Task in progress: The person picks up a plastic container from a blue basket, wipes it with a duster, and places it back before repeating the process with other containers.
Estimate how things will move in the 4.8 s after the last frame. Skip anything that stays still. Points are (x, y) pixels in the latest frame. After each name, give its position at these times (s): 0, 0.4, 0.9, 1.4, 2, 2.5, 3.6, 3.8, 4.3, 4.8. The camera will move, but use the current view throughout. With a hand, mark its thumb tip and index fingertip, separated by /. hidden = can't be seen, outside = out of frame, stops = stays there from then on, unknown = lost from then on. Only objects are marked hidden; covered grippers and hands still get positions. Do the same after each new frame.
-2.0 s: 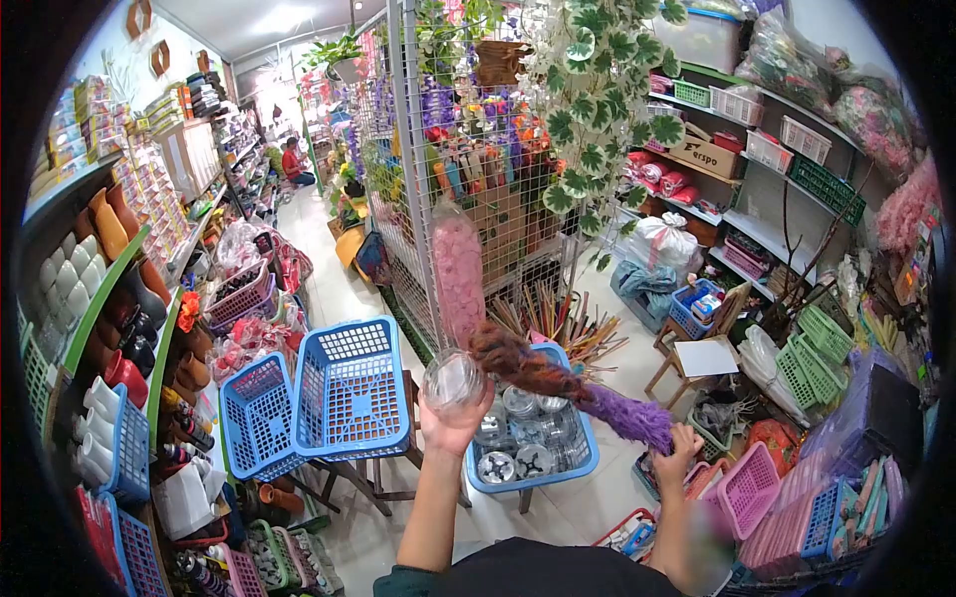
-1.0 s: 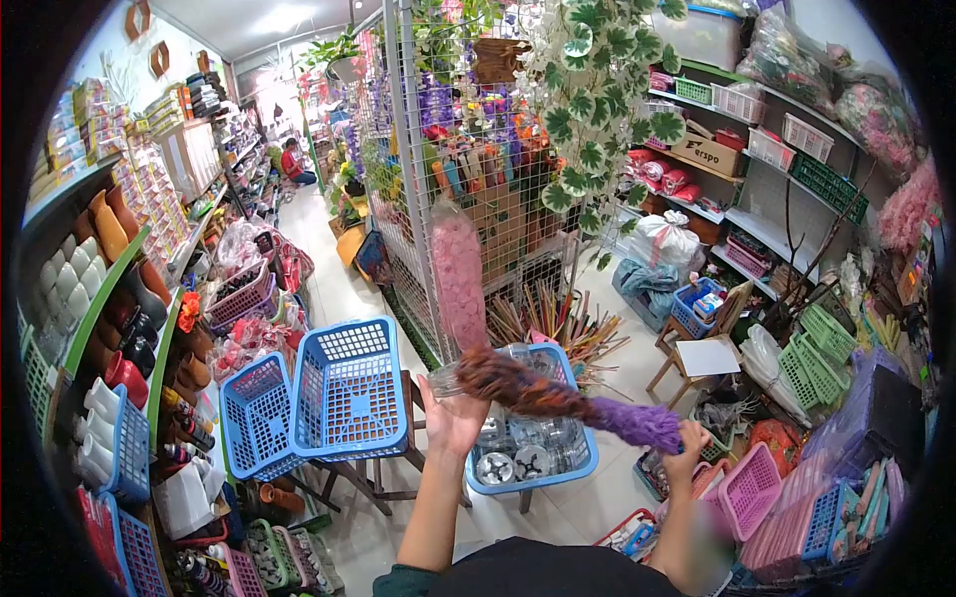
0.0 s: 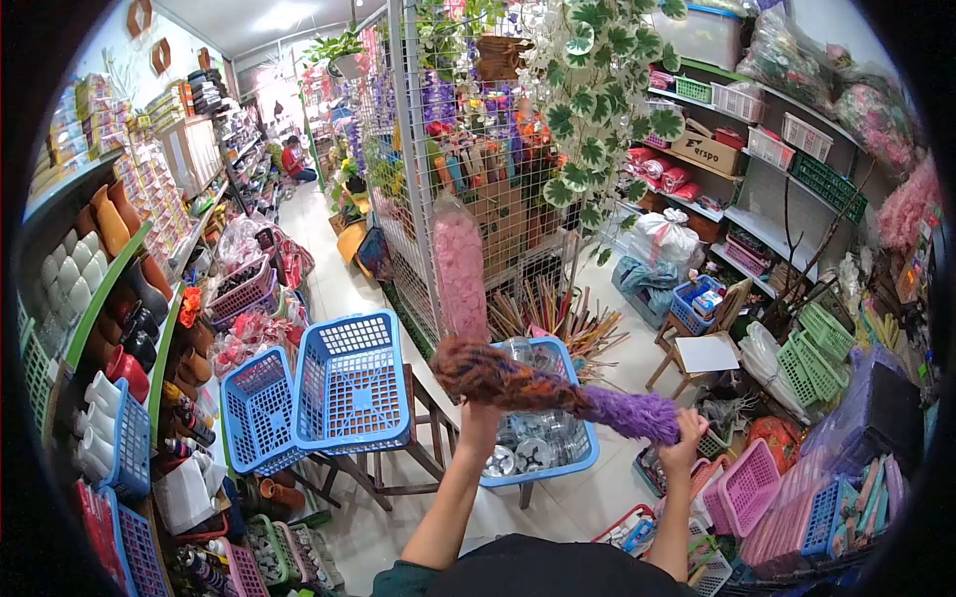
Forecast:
purple and brown duster: (565, 394) (579, 383) (587, 387) (606, 419) (603, 413) (624, 400) (579, 405) (567, 380) (545, 378) (542, 384)
clear round plastic container: (475, 391) (499, 395) (508, 400) (491, 390) (502, 388) (499, 384) (483, 390) (485, 393) (511, 408) (495, 392)
left hand: (467, 382)/(477, 357) (503, 401)/(483, 360) (541, 426)/(478, 357) (522, 413)/(446, 354) (536, 419)/(461, 348) (529, 414)/(453, 345) (509, 409)/(441, 356) (507, 413)/(443, 363) (528, 431)/(473, 374) (515, 422)/(449, 355)
right hand: (650, 429)/(667, 424) (652, 429)/(668, 418) (670, 433)/(683, 424) (699, 434)/(714, 430) (704, 428)/(719, 426) (709, 423)/(723, 417) (654, 431)/(665, 421) (605, 440)/(612, 434) (535, 443)/(542, 439) (534, 380)/(541, 362)

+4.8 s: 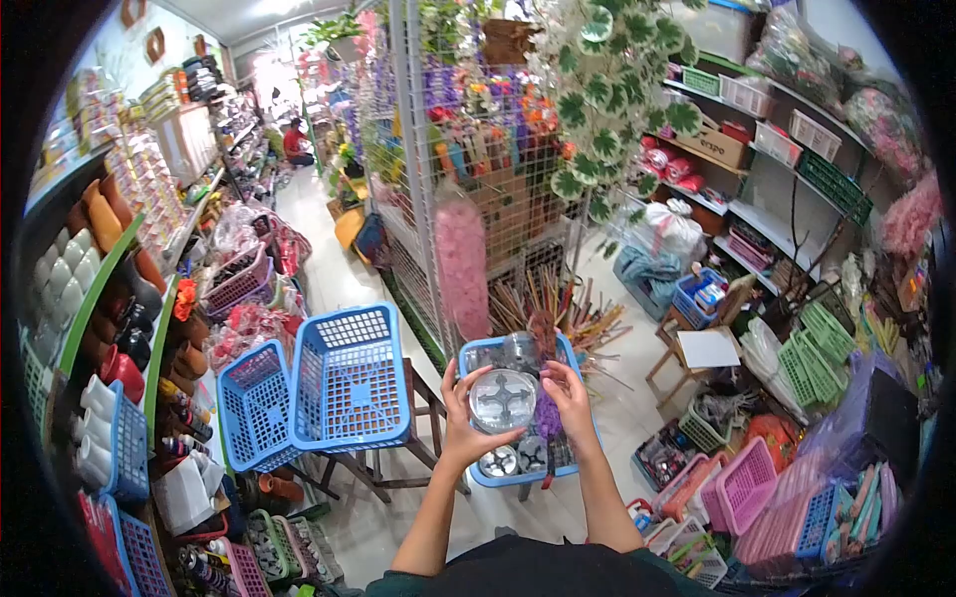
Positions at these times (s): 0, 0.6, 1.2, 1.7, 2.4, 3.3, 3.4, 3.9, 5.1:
clear round plastic container: (502, 400) (315, 456) (179, 589) hidden hidden hidden hidden hidden hidden
left hand: (522, 430)/(453, 361) (372, 476)/(271, 426) (217, 584)/(157, 583) unknown
right hand: (542, 385)/(548, 364) (333, 480)/(343, 411) outside/(172, 547) unknown

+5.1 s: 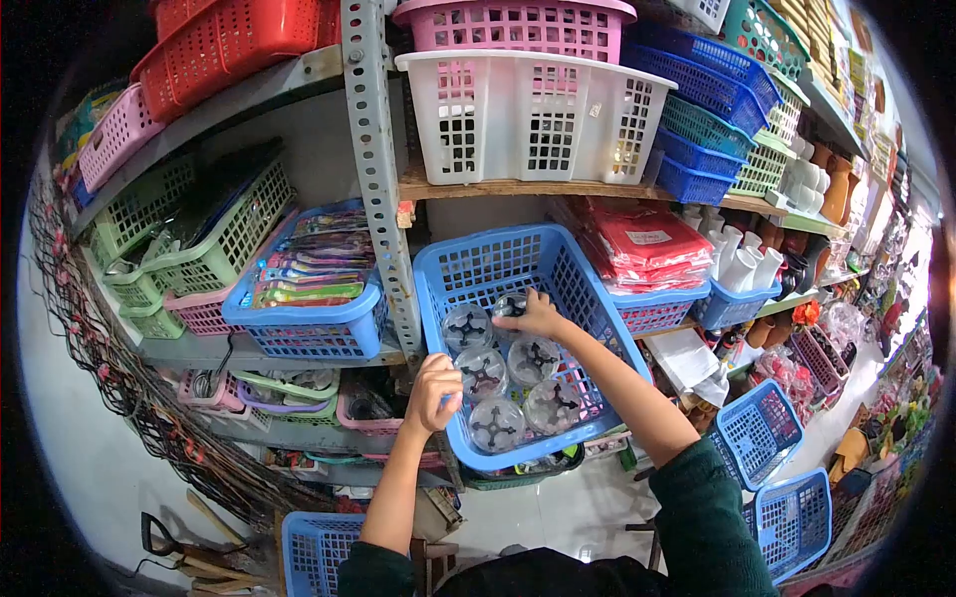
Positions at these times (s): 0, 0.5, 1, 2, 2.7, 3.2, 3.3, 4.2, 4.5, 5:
blue plastic basket: (524, 340) (527, 338) (524, 333) (512, 301) (512, 301) hidden hidden hidden hidden hidden
left hand: (464, 401)/(448, 401) (453, 379)/(442, 392) (534, 432)/(522, 408) (561, 395)/(559, 363) (763, 528)/(775, 518) unknown
right hand: (495, 327)/(532, 288) (542, 447)/(562, 424) (537, 422)/(569, 407) (570, 388)/(576, 356) (759, 547)/(782, 529) unknown

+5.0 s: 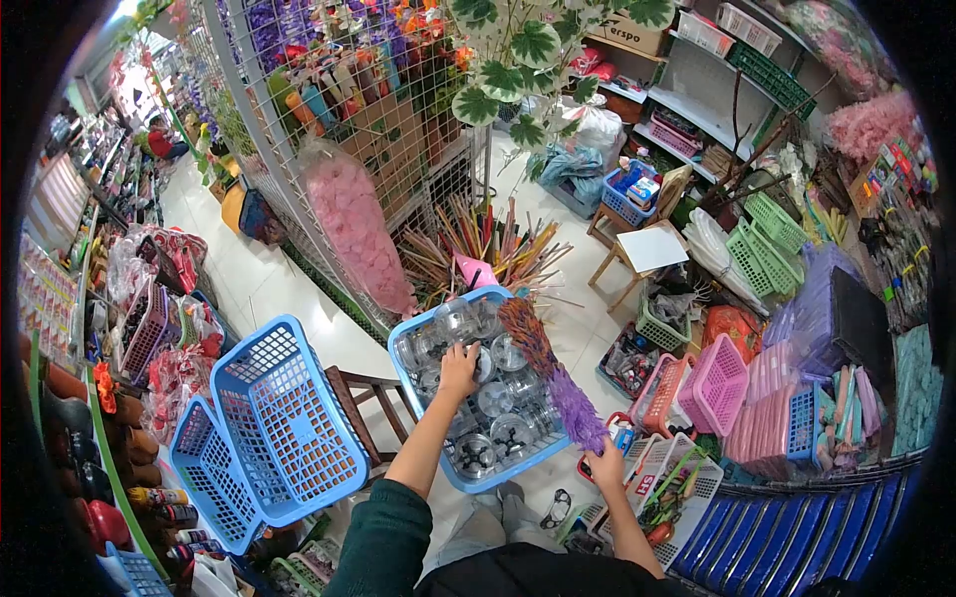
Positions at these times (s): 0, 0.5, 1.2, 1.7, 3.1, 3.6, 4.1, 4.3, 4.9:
purple and brown duster: (554, 375) (554, 371) (549, 405) (610, 388) (632, 401) (591, 418) (601, 404) (600, 400) (610, 385)
clear round plastic container: (474, 363) (457, 365) (408, 490) (425, 572) (441, 580) (443, 586) (448, 519) (459, 524) (473, 585)
left hand: (472, 384)/(474, 342) (455, 355)/(446, 329) (371, 387)/(406, 345) (361, 407)/(407, 352) (371, 405)/(422, 366) (369, 412)/(417, 361) (429, 409)/(431, 356) (420, 409)/(413, 348) (434, 433)/(424, 357)
right hand: (585, 448)/(597, 440) (590, 445)/(604, 437) (685, 457)/(693, 444) (743, 447)/(755, 424) (735, 460)/(764, 435) (716, 472)/(751, 449) (719, 464)/(750, 442) (724, 462)/(754, 439) (720, 451)/(746, 430)

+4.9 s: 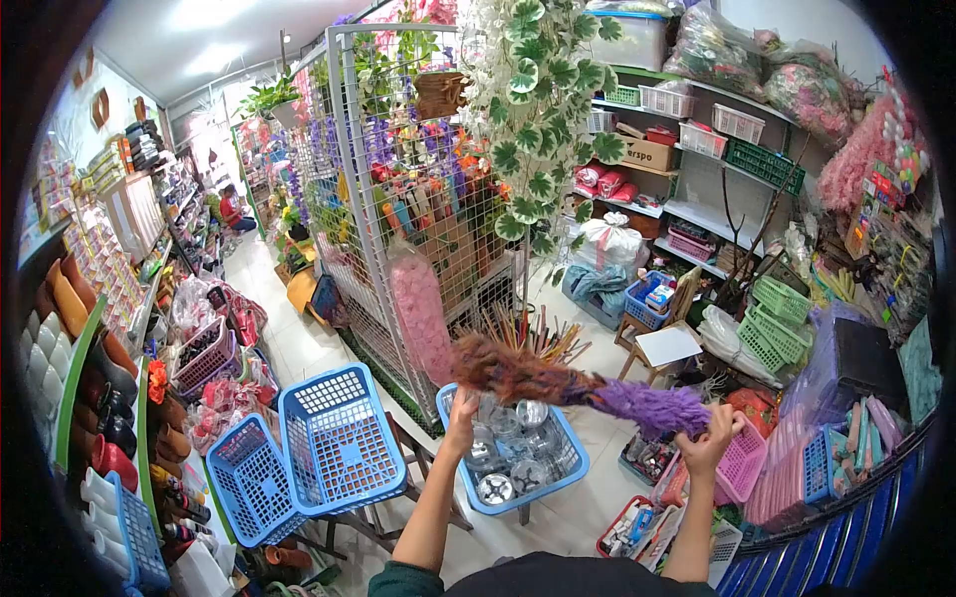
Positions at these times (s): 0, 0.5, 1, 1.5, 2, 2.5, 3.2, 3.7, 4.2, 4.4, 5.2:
purple and brown duster: (589, 391) (599, 378) (578, 381) (571, 374) (568, 407) (574, 390) (567, 402) (549, 408) (561, 387) (566, 384) (598, 378)
clear round plastic container: (481, 391) (472, 394) (471, 401) (478, 395) (439, 382) (438, 387) (439, 385) (449, 394) (474, 388) (487, 394) (479, 389)
left hand: (469, 399)/(468, 367) (441, 390)/(467, 368) (430, 386)/(470, 376) (433, 379)/(481, 370) (413, 378)/(444, 353) (417, 373)/(456, 350) (408, 378)/(466, 357) (433, 387)/(475, 366) (478, 400)/(471, 364) (497, 414)/(473, 365) (503, 412)/(433, 348)
right hand: (676, 429)/(697, 414) (679, 426)/(697, 415) (661, 430)/(677, 420) (656, 426)/(671, 416) (659, 436)/(671, 424) (655, 436)/(672, 420) (650, 441)/(664, 424) (642, 441)/(658, 426) (649, 433)/(661, 422) (652, 430)/(665, 419) (682, 427)/(704, 412)

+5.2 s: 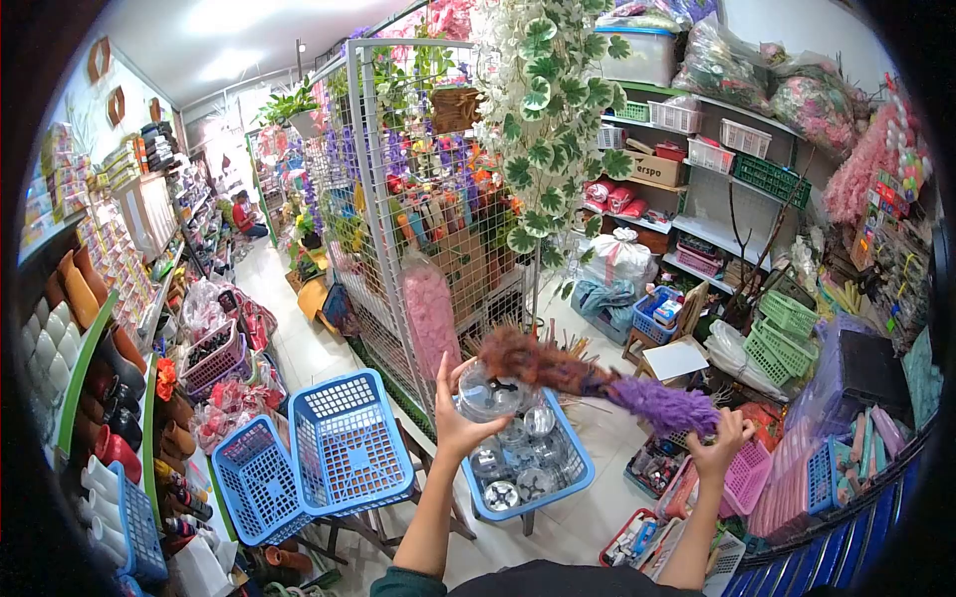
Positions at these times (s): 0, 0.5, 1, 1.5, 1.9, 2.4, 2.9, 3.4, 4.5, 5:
purple and brown duster: (605, 384) (588, 396) (603, 410) (592, 406) (556, 435) (497, 423) (498, 422) (498, 422) (498, 422) hidden
clear round plastic container: (490, 393) (499, 401) (494, 396) (495, 413) (468, 435) (485, 452) (490, 446) (459, 472) hidden hidden
left hand: (512, 415)/(447, 352) (524, 426)/(459, 355) (518, 421)/(450, 356) (514, 434)/(455, 374) (486, 452)/(432, 411) (501, 470)/(450, 426) (509, 466)/(453, 421) (487, 493)/(408, 457) unknown
right hand: (686, 433)/(707, 418) (683, 434)/(706, 417) (693, 438)/(713, 420) (672, 443)/(688, 429) (618, 466)/(626, 457) (516, 469)/(525, 463) (526, 452)/(528, 441) (475, 494)/(479, 436) unknown

